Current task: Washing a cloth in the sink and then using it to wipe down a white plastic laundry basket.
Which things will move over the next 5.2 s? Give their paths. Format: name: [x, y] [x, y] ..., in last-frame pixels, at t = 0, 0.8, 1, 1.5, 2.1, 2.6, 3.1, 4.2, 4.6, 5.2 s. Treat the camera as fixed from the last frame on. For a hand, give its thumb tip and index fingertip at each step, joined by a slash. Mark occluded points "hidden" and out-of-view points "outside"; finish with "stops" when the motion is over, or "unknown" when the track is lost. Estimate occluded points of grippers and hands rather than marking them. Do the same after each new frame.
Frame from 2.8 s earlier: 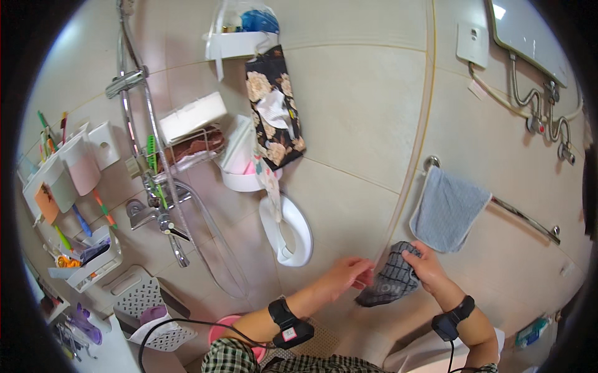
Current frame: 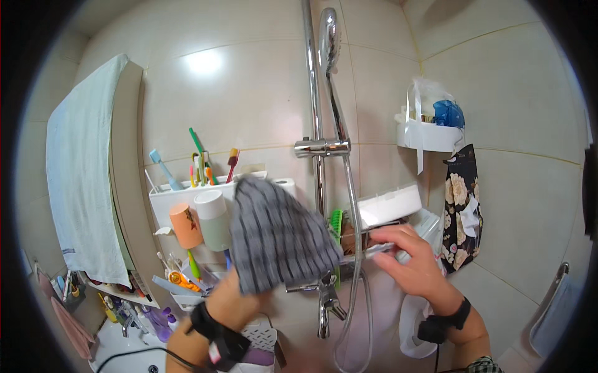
gray checked cloth: [278, 238] [302, 77] [299, 60] [297, 99] [303, 233] outside outside outside outside outside
left hand: [266, 248]/[283, 226] [304, 70]/[303, 68] [296, 35]/[293, 36] [307, 80]/[307, 79] [282, 229]/[297, 222] outside unknown
right hand: [376, 262]/[375, 239] [507, 268]/[507, 262] [505, 260]/[504, 255] unknown

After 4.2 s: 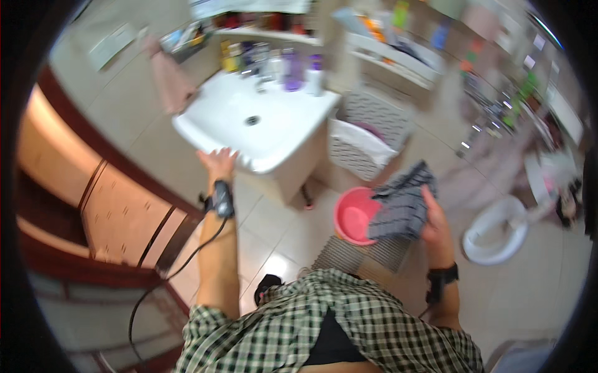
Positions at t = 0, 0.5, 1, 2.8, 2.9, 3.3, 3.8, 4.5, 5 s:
gray checked cloth: [405, 205] [389, 206] [414, 182] [423, 203] [424, 206] [436, 204] [440, 210] [429, 202] [412, 197]
translucent purple basin: [370, 131] [370, 131] [370, 131] [370, 131] [370, 131] [370, 131] [377, 135] [391, 107] [261, 72]
left hand: [198, 150]/[221, 147] [399, 199]/[407, 197] [415, 154]/[423, 171] [361, 220]/[369, 194] [356, 216]/[362, 191] [357, 154]/[357, 142] [370, 126]/[368, 121] [370, 98]/[376, 94] [226, 80]/[228, 86]
right hand: [423, 188]/[409, 188] [399, 204]/[398, 202] [413, 173]/[405, 169] [429, 198]/[422, 185] [427, 200]/[420, 188] [454, 203]/[444, 191] [455, 210]/[445, 199] [447, 202]/[439, 187] [431, 197]/[422, 184]

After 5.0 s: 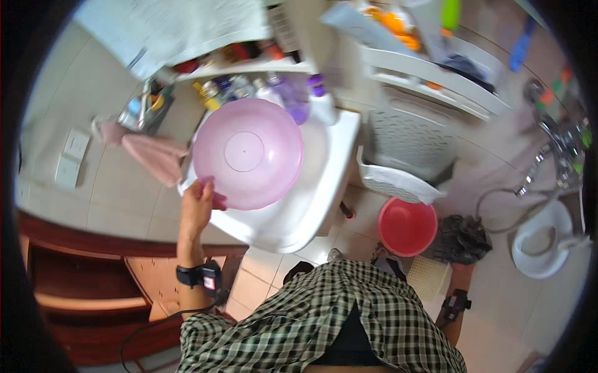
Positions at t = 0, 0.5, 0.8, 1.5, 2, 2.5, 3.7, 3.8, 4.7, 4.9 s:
gray checked cloth: [460, 240] [463, 238] [462, 232] [475, 235] [473, 219] [462, 212] [473, 243] [470, 238] [490, 229] [456, 216]
translucent purple basin: [248, 154] [262, 176] [254, 172] [272, 173] stops
small white cloth: [400, 183] [400, 183] [400, 183] [408, 178] [285, 114] [247, 220] [255, 130] stops
white perforated laundry basket: [407, 151] [407, 151] [407, 151] [407, 151] [407, 151] [407, 151] [404, 140] [409, 139] [452, 179] [390, 165]
left hand: [210, 181]/[216, 182] [239, 192]/[244, 197] [233, 193]/[235, 201] [412, 168]/[411, 155] [289, 104]/[289, 101] [261, 250]/[245, 231] [356, 119]/[350, 121] [358, 121]/[353, 121] [407, 150]/[409, 132] [309, 151]/[312, 136]
right hand: [479, 236]/[470, 224] [473, 231]/[466, 216] [459, 227]/[463, 215] [491, 231]/[483, 216] [490, 213]/[483, 199] [470, 200]/[459, 189] [488, 240]/[483, 225] [487, 233]/[479, 221] [489, 227]/[501, 213] [439, 232]/[457, 218]

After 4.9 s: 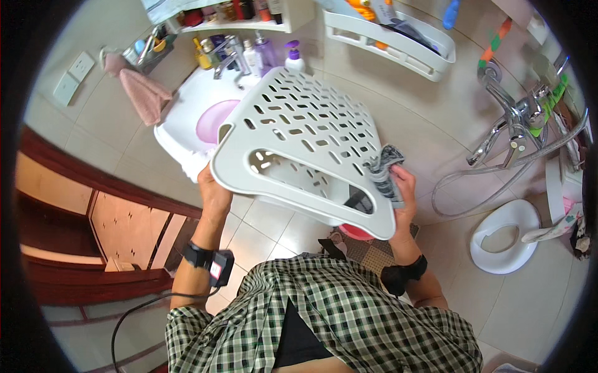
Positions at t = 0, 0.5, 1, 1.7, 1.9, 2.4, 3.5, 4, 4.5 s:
gray checked cloth: [385, 173] [200, 240] [239, 225] [215, 210] [174, 224] [206, 188] [130, 235] [134, 222] [201, 212]
white perforated laundry basket: [304, 149] [130, 200] [155, 222] [152, 248] [168, 247] [163, 242] [134, 274] [141, 265] [143, 250]
left hand: [232, 162]/[230, 147] [121, 222]/[140, 217] [152, 216]/[163, 222] [146, 246]/[155, 255] [151, 246]/[160, 255] [152, 250]/[162, 260] [120, 262]/[146, 249] [134, 258]/[148, 245] [138, 249]/[149, 233]
right hand: [374, 193]/[386, 174] [212, 264]/[192, 244] [241, 221]/[240, 206] [213, 212]/[213, 196] [170, 252]/[153, 236] [185, 187]/[193, 176] [131, 244]/[121, 237] [131, 241]/[128, 232] [187, 205]/[188, 199]

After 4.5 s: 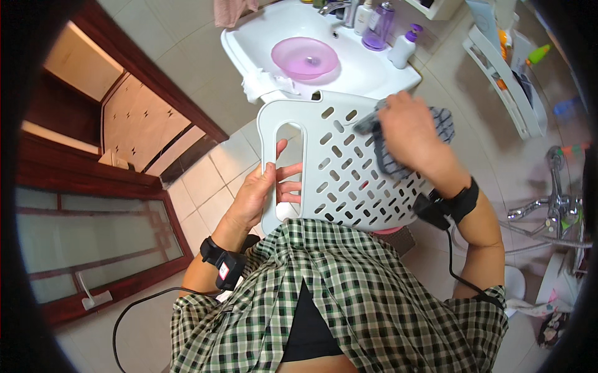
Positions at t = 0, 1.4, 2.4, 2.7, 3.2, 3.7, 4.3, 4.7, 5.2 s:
gray checked cloth: [411, 138] [320, 141] [273, 196] [271, 197] [332, 177] [355, 130] [328, 176] [316, 177] [324, 157]
white perforated laundry basket: [348, 163] [343, 183] [294, 180] [288, 179] [307, 153] [328, 160] [335, 165] [317, 171] [319, 168]
left hand: [270, 162]/[283, 144] [242, 163]/[296, 162] [240, 163]/[273, 169] [252, 162]/[273, 170] [242, 141]/[268, 142] [261, 154]/[281, 155] [273, 176]/[288, 180] [262, 183]/[277, 189] [264, 179]/[278, 186]
right hand: [391, 123]/[388, 117] [301, 175]/[286, 152] [257, 226]/[247, 218] [259, 231]/[253, 225] [325, 198]/[313, 195] [357, 113]/[347, 104] [310, 202]/[308, 199] [303, 200]/[292, 195] [309, 171]/[298, 166]

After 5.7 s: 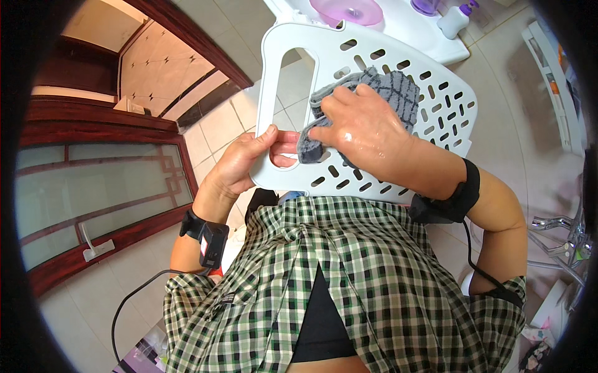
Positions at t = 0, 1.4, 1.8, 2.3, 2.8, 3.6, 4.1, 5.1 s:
gray checked cloth: [366, 107] [439, 72] [468, 58] [438, 42] [419, 57] [432, 73] [450, 84] [487, 90]
white perforated laundry basket: [364, 112] [422, 115] [418, 102] [412, 97] [410, 98] [415, 99] [421, 102] [438, 106]
left hand: [273, 125]/[295, 138] [316, 133]/[331, 141] [299, 115]/[284, 73] outside/[303, 11] outside/[310, 20] [325, 18]/[302, 37] [352, 21]/[311, 47] [382, 29]/[339, 48]
right hand: [339, 146]/[326, 140] [431, 85]/[423, 54] [457, 56]/[464, 29] [414, 47]/[419, 7] [414, 49]/[406, 36] [425, 70]/[415, 45] [445, 83]/[432, 72] [486, 94]/[489, 72]

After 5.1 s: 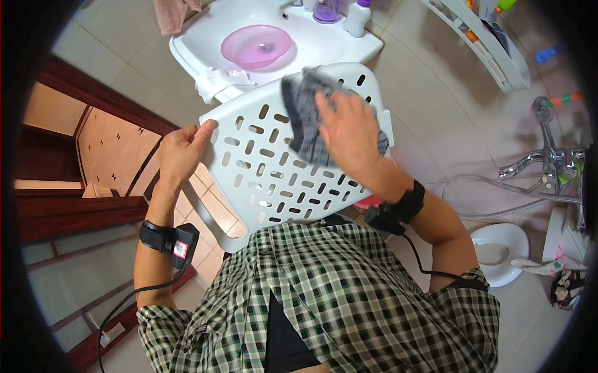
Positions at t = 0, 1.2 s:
gray checked cloth: [327, 118] [322, 97]
white perforated laundry basket: [288, 154] [292, 138]
left hand: [213, 123]/[200, 143] [205, 110]/[196, 137]
right hand: [328, 122]/[323, 100] [312, 107]/[308, 72]

